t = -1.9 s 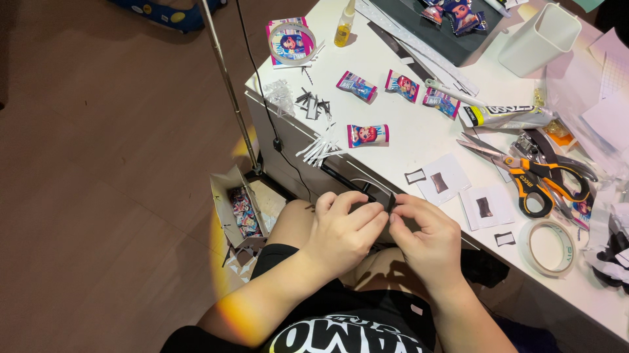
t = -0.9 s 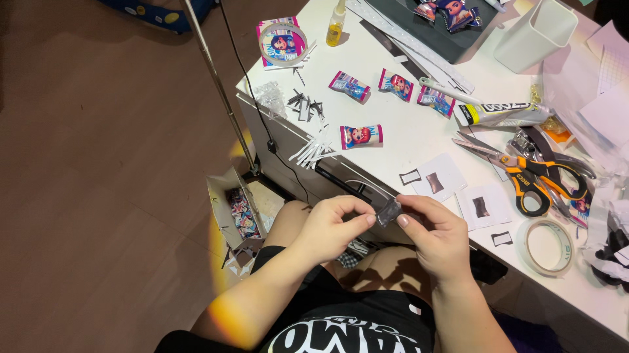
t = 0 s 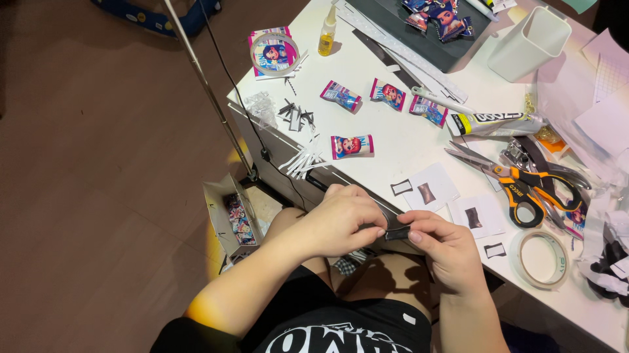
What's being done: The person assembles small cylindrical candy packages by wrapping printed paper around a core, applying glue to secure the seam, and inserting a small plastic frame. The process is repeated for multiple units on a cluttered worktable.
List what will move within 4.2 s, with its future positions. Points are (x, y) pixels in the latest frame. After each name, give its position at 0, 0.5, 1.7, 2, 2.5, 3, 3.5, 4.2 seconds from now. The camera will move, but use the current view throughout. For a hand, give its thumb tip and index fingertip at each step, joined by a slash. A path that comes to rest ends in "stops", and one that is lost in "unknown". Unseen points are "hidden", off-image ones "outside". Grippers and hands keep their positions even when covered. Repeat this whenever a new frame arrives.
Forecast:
small black plastic insert: (397, 232) (419, 218) hidden hidden hidden hidden hidden hidden
pink printed candy wrapper: (352, 147) (357, 145) (362, 284) (358, 279) (362, 269) (364, 265) (394, 245) (387, 253)
left hand: (382, 232)/(383, 233) (352, 162)/(342, 140) (344, 291)/(373, 278) (341, 283)/(373, 268) (345, 273)/(366, 262) (347, 271)/(373, 259) (372, 262)/(387, 226) (368, 251)/(366, 241)
right hand: (411, 234)/(407, 233) (434, 223)/(434, 221) (406, 332)/(382, 299) (380, 319)/(370, 295) (377, 294)/(379, 284) (373, 289)/(377, 278) (384, 253)/(382, 223) (381, 267)/(369, 256)

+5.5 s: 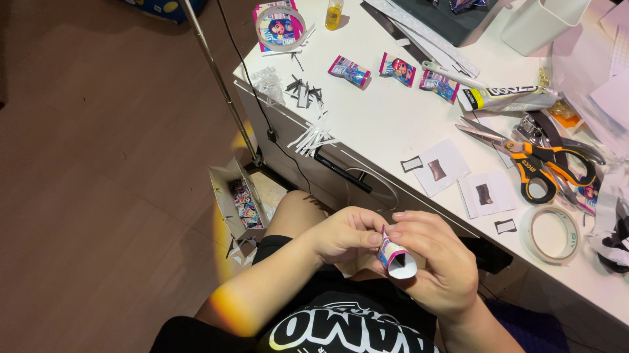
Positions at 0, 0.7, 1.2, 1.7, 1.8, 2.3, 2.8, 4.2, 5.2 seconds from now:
pink printed candy wrapper: (395, 256) (412, 251) (417, 256) (420, 248) (419, 248) (422, 235) (410, 249) (411, 231) (378, 215)
large glue tube: (508, 99) (508, 99) (508, 99) (508, 99) (508, 99) (508, 99) (508, 99) (508, 99) (492, 100)
left hand: (380, 241)/(386, 238) (381, 242)/(387, 234) (383, 244)/(391, 241) (388, 250)/(392, 232) (388, 242)/(389, 230) (390, 228)/(393, 208) (386, 241)/(393, 235) (402, 258)/(413, 204) (383, 231)/(379, 201)
right hand: (373, 267)/(391, 237) (392, 274)/(397, 220) (402, 281)/(395, 242) (405, 272)/(399, 237) (404, 272)/(399, 234) (414, 262)/(403, 223) (391, 264)/(437, 226) (393, 233)/(408, 216) (517, 119)/(506, 103)

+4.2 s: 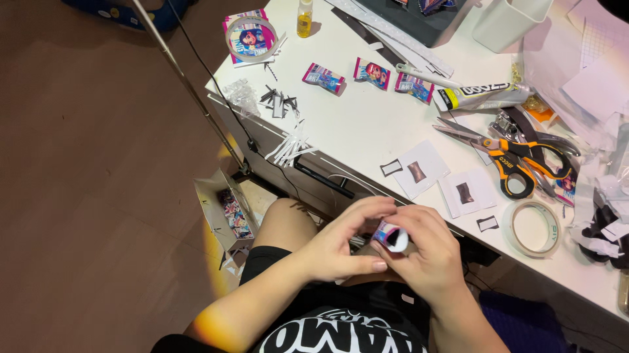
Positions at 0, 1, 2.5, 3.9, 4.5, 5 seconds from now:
pink printed candy wrapper: (390, 236) (356, 222) (379, 256) (378, 246) (385, 256) (387, 266)
large glue tube: (482, 96) (465, 99) (445, 266) (464, 245) (501, 264) (491, 259)
left hand: (382, 264)/(391, 209) (363, 238)/(357, 209) (379, 279)/(387, 246) (376, 239)/(377, 224) (373, 255)/(397, 228) (405, 273)/(393, 253)
right hand: (373, 239)/(386, 221) (492, 115)/(481, 100) (554, 278)/(498, 237) (572, 239)/(498, 198) (556, 273)/(530, 221) (514, 251)/(539, 213)

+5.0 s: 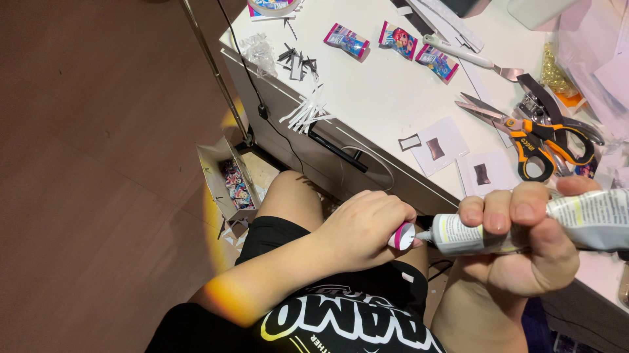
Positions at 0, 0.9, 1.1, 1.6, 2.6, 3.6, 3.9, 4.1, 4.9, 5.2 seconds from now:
large glue tube: (531, 226) (521, 243) (520, 243) (520, 237) (516, 245) (527, 249) (522, 251) (517, 251) (518, 239) (517, 237)
left hand: (420, 243)/(409, 223) (409, 242)/(409, 227) (409, 242)/(407, 227) (409, 245)/(408, 226) (422, 268)/(414, 239) (421, 259)/(412, 239) (425, 256)/(415, 234) (422, 252)/(414, 229) (413, 241)/(411, 227) (408, 229)/(409, 216)
right hand: (541, 226)/(574, 188) (551, 249)/(519, 229) (542, 248)/(514, 229) (527, 247)/(509, 224) (531, 264)/(512, 225) (498, 265)/(468, 228) (502, 280)/(490, 244) (522, 280)/(511, 233) (469, 231)/(490, 229) (464, 234)/(484, 232)

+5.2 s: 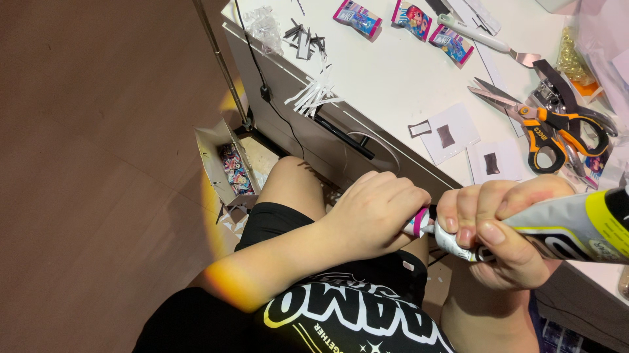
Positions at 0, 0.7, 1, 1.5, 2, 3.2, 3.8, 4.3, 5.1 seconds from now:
pink printed candy wrapper: (418, 223) (415, 233) (419, 225) (419, 230) (432, 223) (448, 208) (447, 205) (438, 203) (432, 217)
large glue tube: (544, 230) (541, 240) (544, 239) (549, 239) (552, 255) (566, 243) (568, 234) (563, 222) (563, 226)
left hand: (419, 219)/(420, 206) (419, 230)/(418, 213) (400, 229)/(414, 210) (421, 247)/(436, 216) (432, 230)/(438, 209) (437, 197)/(439, 196) (429, 192)/(439, 192) (438, 215)/(438, 192) (437, 242)/(444, 204)
right hand: (485, 226)/(506, 224) (491, 239)/(506, 224) (493, 231)/(511, 238) (503, 224)/(523, 235) (526, 243)/(510, 254) (548, 231)/(572, 233) (541, 221)/(570, 215) (535, 205)/(559, 207) (531, 212)/(542, 216)

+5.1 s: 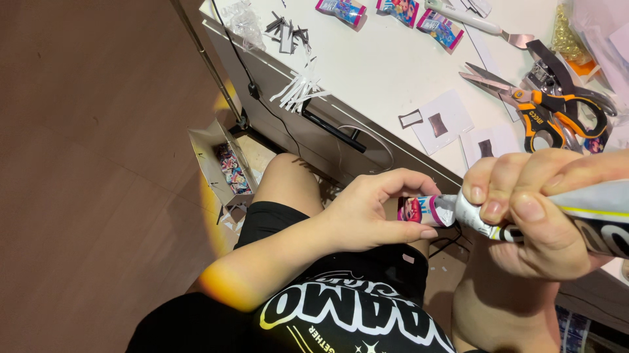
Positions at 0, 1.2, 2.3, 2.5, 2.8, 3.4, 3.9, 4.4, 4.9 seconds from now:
pink printed candy wrapper: (424, 210) (421, 200) (429, 204) (428, 203) (409, 178) (375, 147) (399, 172) (391, 172) (387, 186)
large glue tube: (555, 215) (563, 222) (564, 189) (565, 189) (556, 220) (564, 71) (539, 53) (552, 55) (552, 55)
left hand: (430, 236)/(436, 196) (420, 213)/(429, 185) (414, 201)/(430, 193) (419, 205)/(428, 190) (405, 202)/(409, 171) (361, 148)/(370, 136) (398, 181)/(395, 158) (397, 188)/(391, 157) (389, 209)/(391, 162)
right hand: (522, 201)/(533, 205) (530, 215)/(540, 225) (520, 187)/(532, 166) (515, 188)/(532, 171) (609, 227)/(608, 200) (527, 102)/(588, 74) (532, 77)/(566, 49) (451, 155)/(465, 116) (408, 189)/(408, 192)

